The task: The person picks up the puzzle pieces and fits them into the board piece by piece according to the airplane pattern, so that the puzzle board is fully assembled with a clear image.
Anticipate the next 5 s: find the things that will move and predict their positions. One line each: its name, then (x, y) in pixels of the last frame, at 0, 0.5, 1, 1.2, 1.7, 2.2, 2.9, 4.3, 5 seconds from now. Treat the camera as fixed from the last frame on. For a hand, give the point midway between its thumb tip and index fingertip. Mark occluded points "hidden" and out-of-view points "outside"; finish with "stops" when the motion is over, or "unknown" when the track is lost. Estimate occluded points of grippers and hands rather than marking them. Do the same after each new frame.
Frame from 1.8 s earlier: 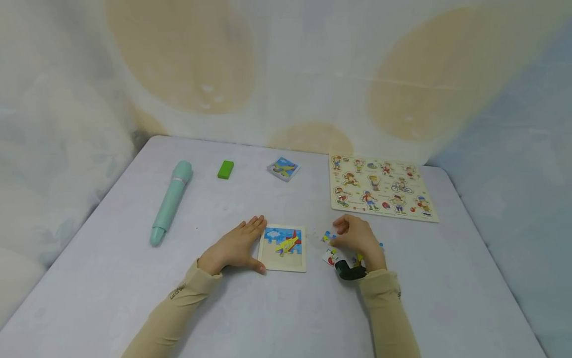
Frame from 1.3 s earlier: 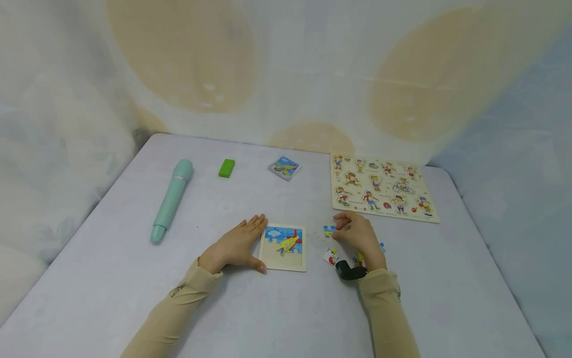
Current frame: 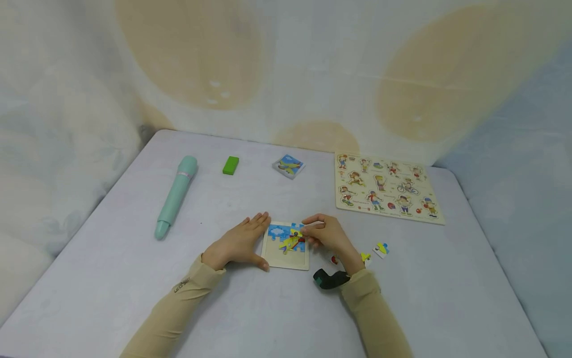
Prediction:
blue and yellow puzzle piece: (297, 235) (278, 243) (273, 244) stops
white puzzle piece with red airplane nose: (335, 260) (335, 260) (335, 260) (335, 260) (335, 260) (335, 260) (335, 260) (333, 257) (323, 247)
right hand: (304, 228) (284, 238) (279, 239) (278, 240) (275, 241) (277, 240) (282, 241) (337, 251) (325, 241)

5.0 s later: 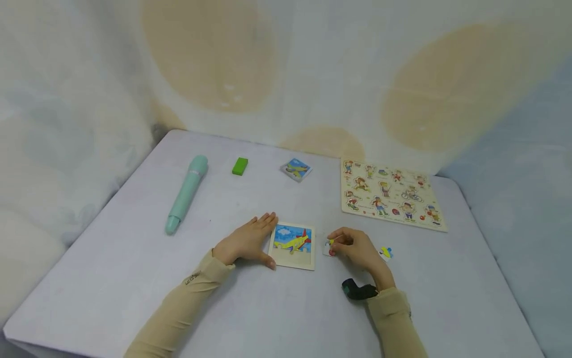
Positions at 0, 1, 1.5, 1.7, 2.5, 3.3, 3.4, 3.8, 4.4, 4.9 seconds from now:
white puzzle piece with red airplane nose: (330, 248) (284, 250) (280, 253) stops
right hand: (330, 243) (283, 246) (279, 247) (280, 250) (283, 241) (320, 228) (329, 229) (359, 238) (370, 257) (370, 262)

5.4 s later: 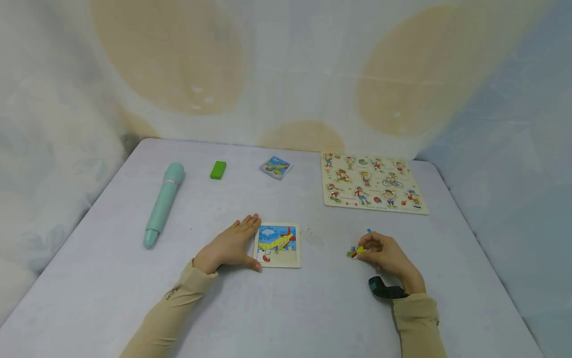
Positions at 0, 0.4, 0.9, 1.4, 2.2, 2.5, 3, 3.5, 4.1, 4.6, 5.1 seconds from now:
yellow, red and white puzzle piece: (357, 252) (347, 243) (314, 227) (298, 237) (279, 252) stops
right hand: (360, 251) (352, 242) (321, 227) (306, 234) (286, 250) (284, 251) (280, 253) (284, 253) (350, 226) (379, 229) (373, 232)

